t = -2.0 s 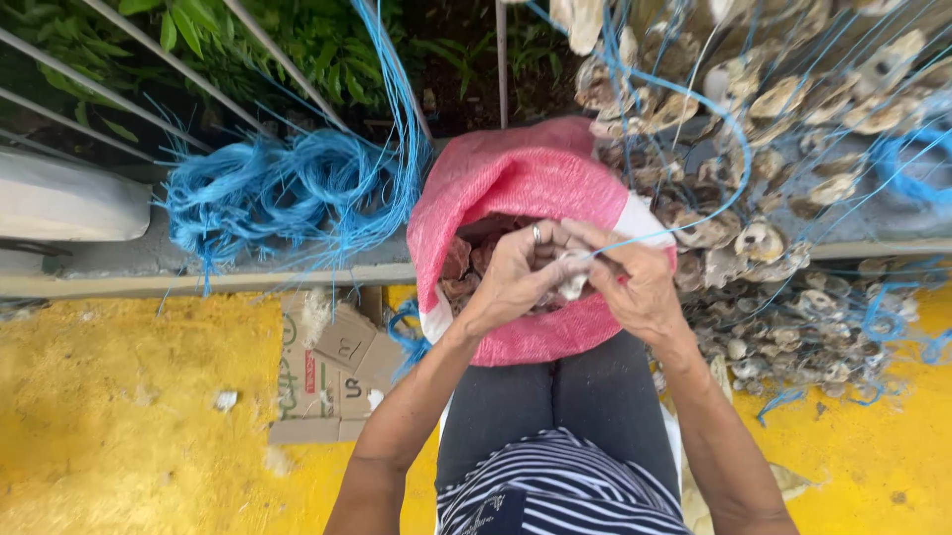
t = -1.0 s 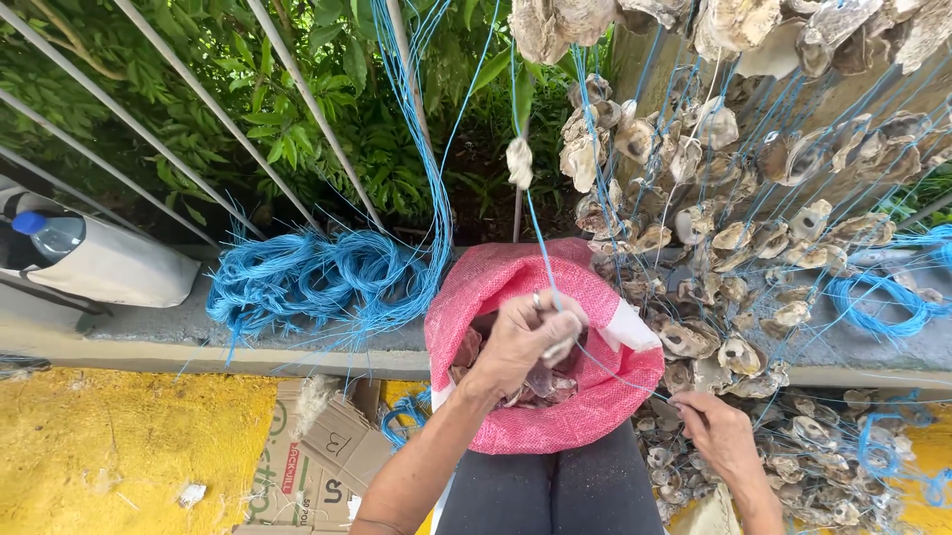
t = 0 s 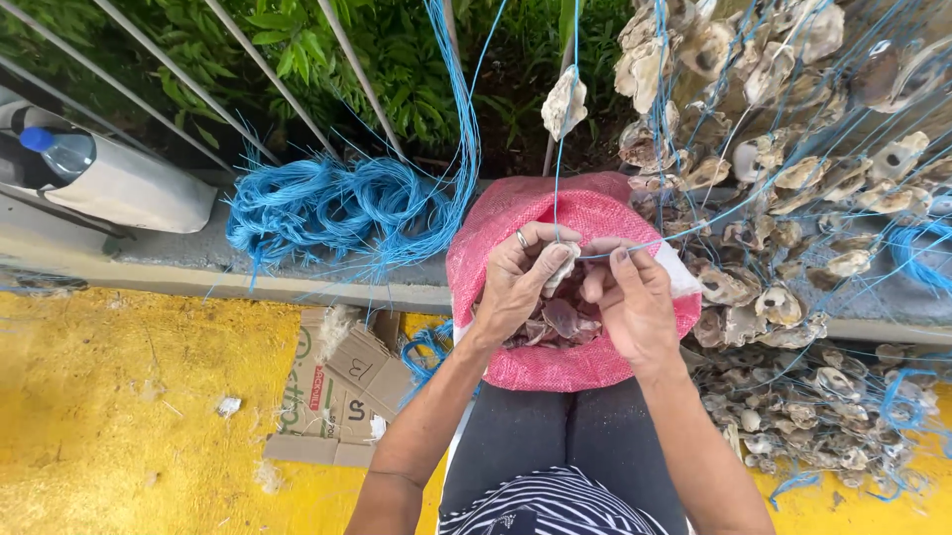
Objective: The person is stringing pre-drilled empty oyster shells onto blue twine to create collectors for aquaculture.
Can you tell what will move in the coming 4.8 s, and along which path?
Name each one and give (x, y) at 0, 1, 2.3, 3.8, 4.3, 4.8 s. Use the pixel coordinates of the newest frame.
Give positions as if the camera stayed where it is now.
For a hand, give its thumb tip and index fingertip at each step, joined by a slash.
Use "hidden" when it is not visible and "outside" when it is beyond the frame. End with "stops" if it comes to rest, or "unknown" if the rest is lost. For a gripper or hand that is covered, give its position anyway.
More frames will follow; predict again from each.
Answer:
blue twine strand: (558, 208) hidden (650, 298) (642, 282) (626, 281) (659, 279)
rough white oyster shell: (561, 266) hidden (609, 112) stops
left hand: (564, 249)/(575, 243) (546, 275)/(546, 263) (552, 285)/(559, 259) (524, 251)/(528, 241) (520, 272)/(532, 242) (571, 252)/(569, 237)
right hand: (619, 256)/(595, 249) (691, 319)/(679, 313) (668, 372)/(657, 363) (659, 372)/(650, 361) (648, 370)/(640, 358) (674, 366)/(666, 354)

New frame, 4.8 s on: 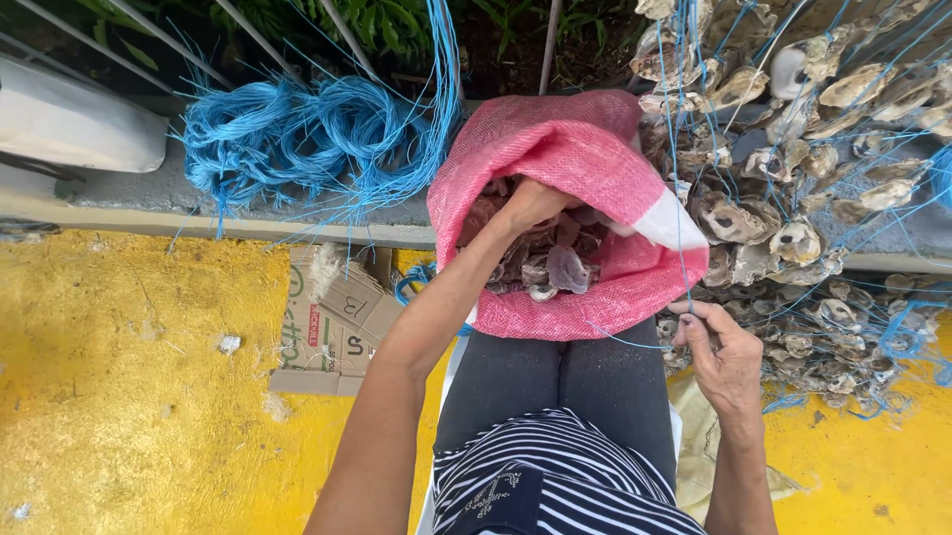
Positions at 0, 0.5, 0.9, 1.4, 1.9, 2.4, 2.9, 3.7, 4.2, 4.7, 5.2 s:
blue twine strand: (678, 223) (633, 220) (645, 220) (632, 222) (640, 217) (651, 217) (643, 222) (660, 221) (671, 218) (676, 216) (679, 217)
left hand: (579, 188)/(578, 171) (537, 239)/(542, 207) (570, 204)/(564, 185) (528, 224)/(547, 196) (543, 214)/(568, 181) (559, 212)/(557, 204) (557, 220)/(554, 205) (535, 232)/(532, 221) (537, 236)/(526, 231) (546, 211)/(545, 210) (536, 219)/(542, 225)
right hand: (686, 319)/(679, 305) (654, 318)/(646, 305) (659, 319)/(652, 307) (638, 326)/(628, 313) (645, 327)/(636, 314) (654, 326)/(646, 310) (647, 330)/(638, 314) (656, 332)/(646, 317) (669, 329)/(660, 315) (676, 328)/(666, 315) (677, 328)/(665, 315)

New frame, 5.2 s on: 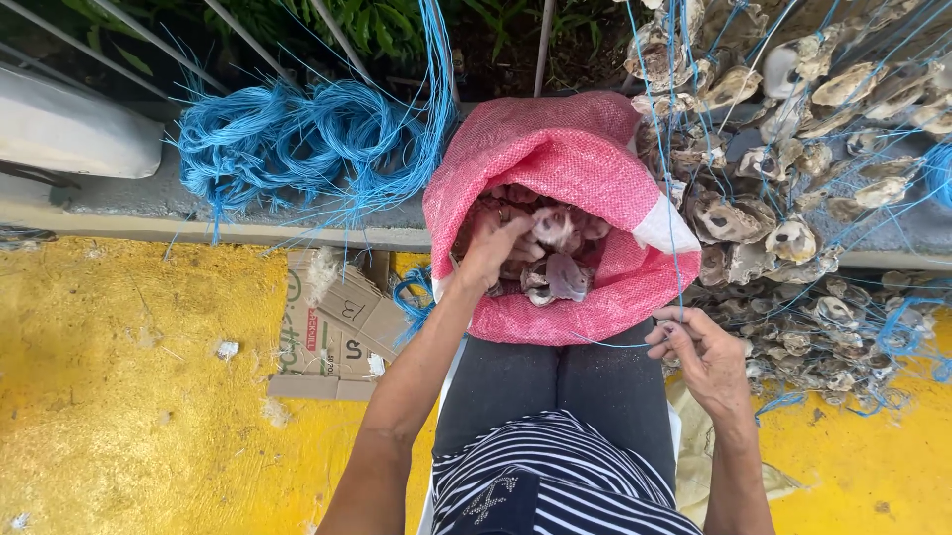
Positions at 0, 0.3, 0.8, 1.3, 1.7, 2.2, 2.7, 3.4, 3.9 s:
blue twine strand: (671, 215) (666, 214) (666, 217) (664, 216) (659, 210) (625, 189) (640, 190) (649, 191) (647, 197)
pearly white oyster shell: (550, 226) (565, 223) (579, 243) (568, 241) (569, 246) (553, 237) (565, 252) hidden hidden
left hand: (530, 219)/(535, 224) (550, 225)/(557, 232) (567, 238)/(560, 240) (545, 238)/(545, 241) (545, 240)/(548, 240) (543, 236)/(546, 221) (567, 250)/(557, 234) (470, 265)/(475, 255) (506, 247)/(500, 241)
right hand: (671, 326)/(658, 313) (670, 328)/(658, 315) (668, 327)/(658, 313) (662, 330)/(654, 315) (652, 336)/(640, 323) (620, 354)/(608, 354) (636, 345)/(624, 339) stops

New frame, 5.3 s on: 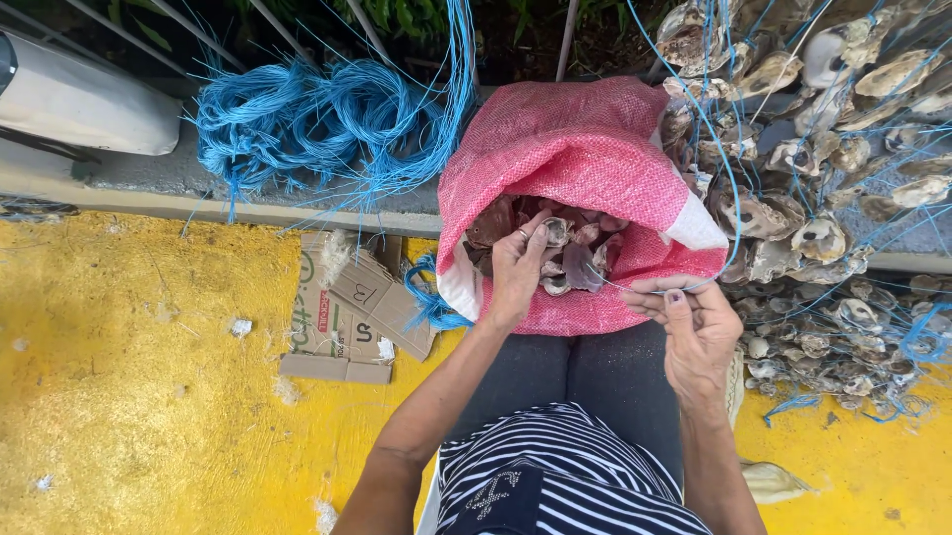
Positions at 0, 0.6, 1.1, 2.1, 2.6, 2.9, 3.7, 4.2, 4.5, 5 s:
blue twine strand: (732, 175) (721, 164) (711, 150) (596, 94) (558, 101) (546, 100) (559, 124) (582, 86) (589, 85) (653, 70)
small grey-beige oyster shell: (555, 232) (568, 239) (582, 260) (545, 237) (538, 252) (534, 212) (558, 221) (547, 209) (541, 202) (585, 186)
left hand: (545, 229)/(555, 214) (560, 239)/(564, 219) (581, 259)/(578, 252) (543, 216)/(566, 213) (548, 207)/(566, 206) (543, 174)/(556, 175) (562, 184)/(581, 180) (558, 181)/(558, 164) (545, 160)/(548, 141) (606, 169)/(599, 118)
right hand: (674, 288)/(663, 283) (638, 267)/(626, 259) (620, 277)/(611, 267) (607, 252)/(598, 239) (610, 244)/(597, 231) (604, 270)/(595, 221) (609, 184)/(583, 158) (586, 146)/(536, 98) (590, 148)/(569, 120) (630, 160)/(640, 144)

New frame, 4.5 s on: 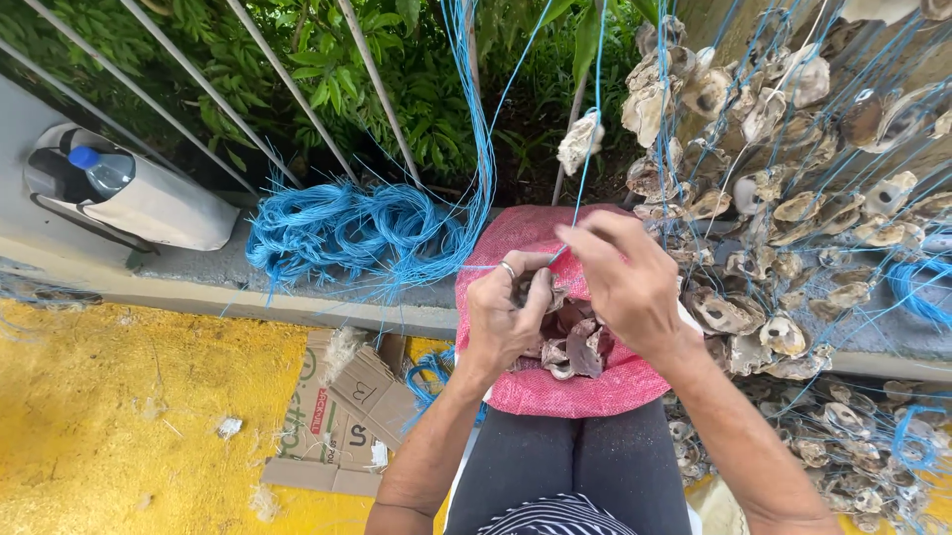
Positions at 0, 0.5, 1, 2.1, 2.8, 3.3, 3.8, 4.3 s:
blue twine strand: (574, 223) (616, 216) (634, 244) (622, 219) (585, 257) (587, 259) (598, 259) (604, 261)
small grey-beige oyster shell: (544, 294) (579, 284) hidden (636, 283) (577, 251) stops
left hand: (545, 271)/(547, 258) (590, 279)/(582, 245) (608, 267)/(617, 255) (635, 287)/(648, 270) (533, 328)/(532, 314) (515, 316)/(518, 295) (509, 312)/(517, 299) (476, 315)/(480, 298)
right hand: (577, 263)/(562, 244) (606, 272)/(612, 262) (669, 343)/(661, 340) (615, 401)/(599, 387) (595, 403)/(583, 392) (590, 404)/(578, 396) (606, 403)/(594, 390) (610, 404)/(602, 395)

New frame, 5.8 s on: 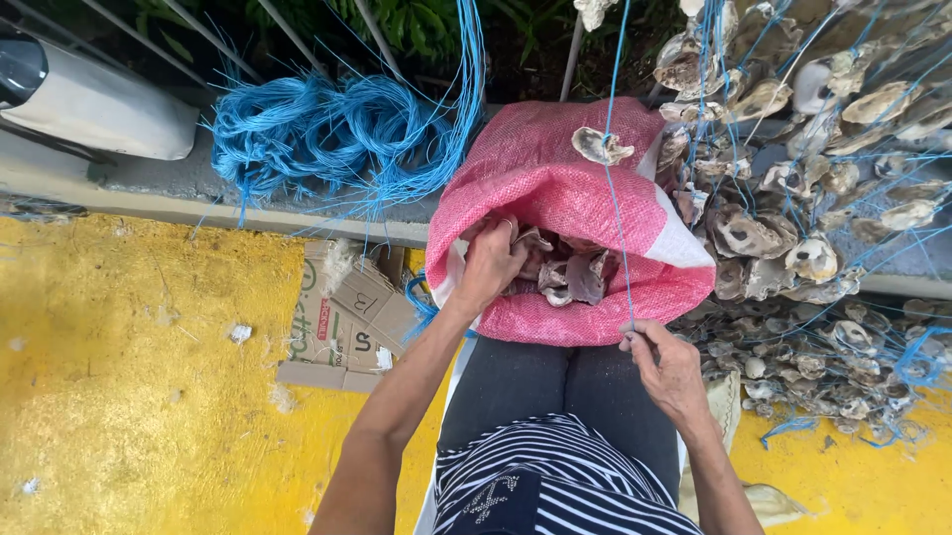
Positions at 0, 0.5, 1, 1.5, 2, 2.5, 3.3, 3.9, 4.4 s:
blue twine strand: (608, 171) (628, 189) (668, 177) (656, 180) (624, 182) (625, 184) (636, 183) stops
brown and white oyster shell: hidden (518, 237) (537, 256) hidden hidden hidden hidden hidden hidden
white oyster shell with dark spot: hidden hidden hidden hidden hidden (519, 251) (554, 242) stops
left hand: (523, 248)/(516, 233) (523, 237)/(524, 224) (535, 246)/(535, 243) (482, 239)/(482, 211) (498, 274)/(486, 235) (498, 245)/(505, 251) (486, 249)/(493, 223) (487, 274)/(498, 272) (523, 289)/(506, 265)
right hand: (634, 338)/(627, 326) (661, 330)/(648, 324) (649, 300)/(638, 296) (645, 313)/(634, 309) (628, 319)/(617, 312) (632, 319)/(622, 313) stops

